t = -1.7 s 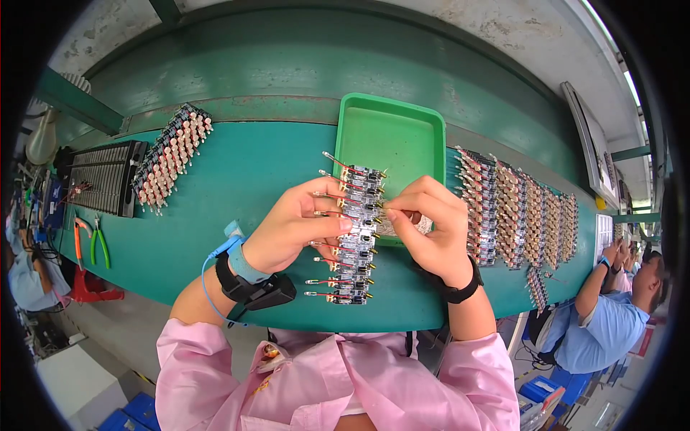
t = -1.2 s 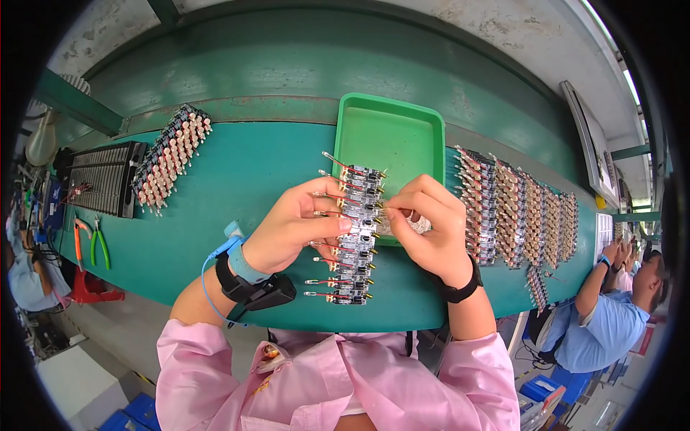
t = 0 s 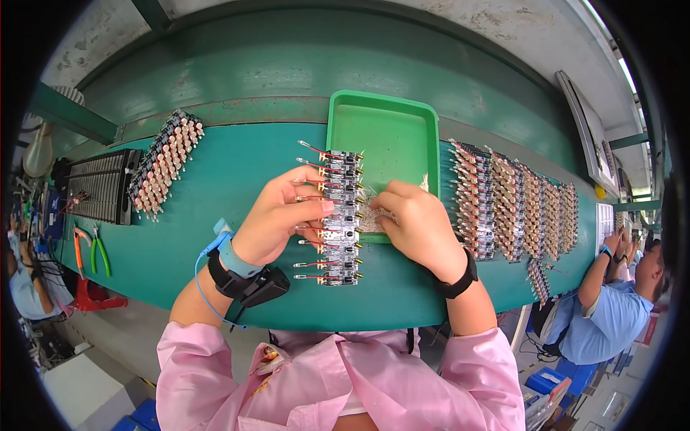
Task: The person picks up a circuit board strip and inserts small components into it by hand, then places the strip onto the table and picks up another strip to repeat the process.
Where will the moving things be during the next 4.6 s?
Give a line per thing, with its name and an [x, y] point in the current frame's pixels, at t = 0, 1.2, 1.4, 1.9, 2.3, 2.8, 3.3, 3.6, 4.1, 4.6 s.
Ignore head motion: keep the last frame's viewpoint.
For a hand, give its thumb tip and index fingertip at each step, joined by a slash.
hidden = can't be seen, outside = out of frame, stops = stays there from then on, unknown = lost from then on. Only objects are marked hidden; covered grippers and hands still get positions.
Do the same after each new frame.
left hand: [331, 204]/[332, 186] [340, 209]/[339, 193] [338, 208]/[338, 191] [337, 208]/[339, 189] [341, 208]/[339, 189] [342, 208]/[341, 192] [339, 205]/[338, 190] [342, 211]/[343, 195] [336, 201]/[337, 187] [338, 204]/[338, 188]

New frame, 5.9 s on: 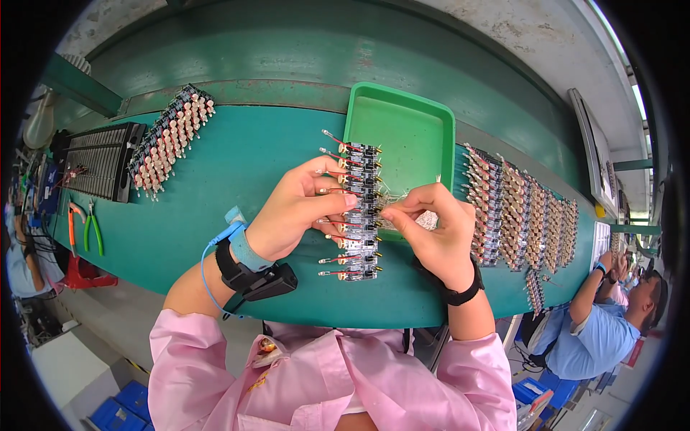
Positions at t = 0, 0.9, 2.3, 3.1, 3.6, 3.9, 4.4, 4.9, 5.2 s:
left hand: [356, 197]/[351, 181] [352, 197]/[350, 182] [339, 188]/[344, 166] [345, 185]/[345, 171] [346, 185]/[345, 172] [347, 185]/[345, 172] [349, 187]/[345, 172] stops
right hand: [387, 213]/[406, 206] [393, 210]/[408, 197] [394, 209]/[394, 205] [398, 205]/[393, 199] [396, 213]/[390, 208] [394, 216]/[390, 212] [393, 218]/[392, 215] [393, 216]/[389, 211] [394, 213]/[391, 205]

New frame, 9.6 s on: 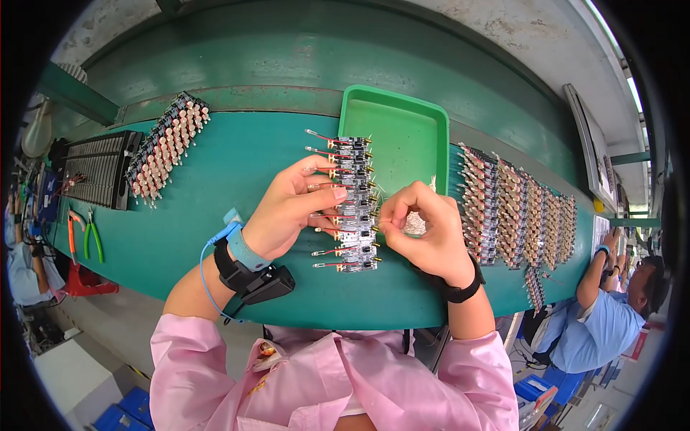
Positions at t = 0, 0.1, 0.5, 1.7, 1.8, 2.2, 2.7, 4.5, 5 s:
circuit board strip with red wires: [355, 203] [354, 202] [351, 200] [349, 196] [349, 196] [347, 194] [349, 195] hidden [341, 185]
left hand: [342, 190]/[343, 173] [343, 189]/[343, 172] [341, 186]/[341, 172] [333, 177]/[337, 165] stops
right hand: [387, 225]/[402, 218] [387, 224]/[402, 218] [389, 216]/[412, 206] [386, 228]/[420, 224] [387, 227]/[419, 224] [390, 226]/[417, 217] [386, 225]/[411, 214] [397, 226]/[394, 224] [397, 237]/[400, 232]

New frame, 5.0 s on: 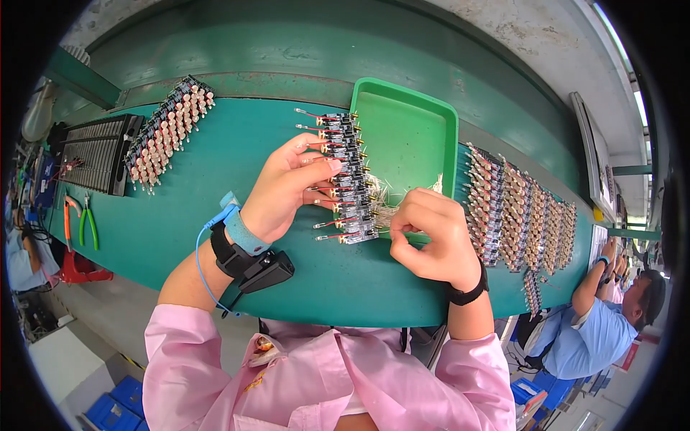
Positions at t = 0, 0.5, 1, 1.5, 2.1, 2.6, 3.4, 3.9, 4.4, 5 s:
circuit board strip with red wires: [348, 178] [348, 178] [349, 178] [350, 181] [327, 153] [354, 161] [358, 173] [360, 174] [446, 189] [596, 260]
left hand: [340, 161]/[338, 150] [339, 161]/[337, 150] [339, 162]/[338, 150] [340, 164]/[340, 151] [308, 153]/[312, 132] [326, 156]/[323, 132] [333, 179]/[319, 149] [338, 187]/[328, 150] [348, 230]/[365, 187] [362, 270]/[370, 271]
right hand: [402, 233]/[407, 229] [401, 234]/[407, 232] [400, 233]/[404, 232] [394, 227]/[396, 228] [399, 195]/[400, 192] [399, 200]/[392, 209] [408, 226]/[397, 226] [403, 228]/[395, 227] [468, 248]/[464, 244] [584, 293]/[584, 291]

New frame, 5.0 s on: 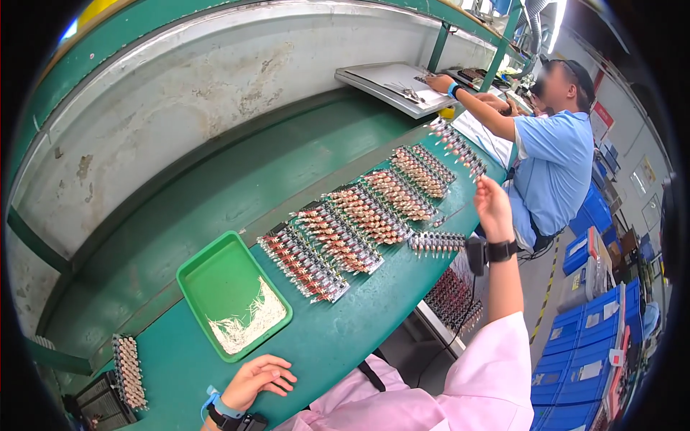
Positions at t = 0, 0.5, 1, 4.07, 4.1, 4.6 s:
circuit board strip with red wires: [458, 149] [446, 144] [437, 161] [431, 162] stops
right hand: [483, 178]/[480, 178] [463, 162]/[463, 162] [454, 170]/[457, 171] [456, 142]/[454, 146] [453, 139]/[450, 144] [314, 285]/[309, 284]

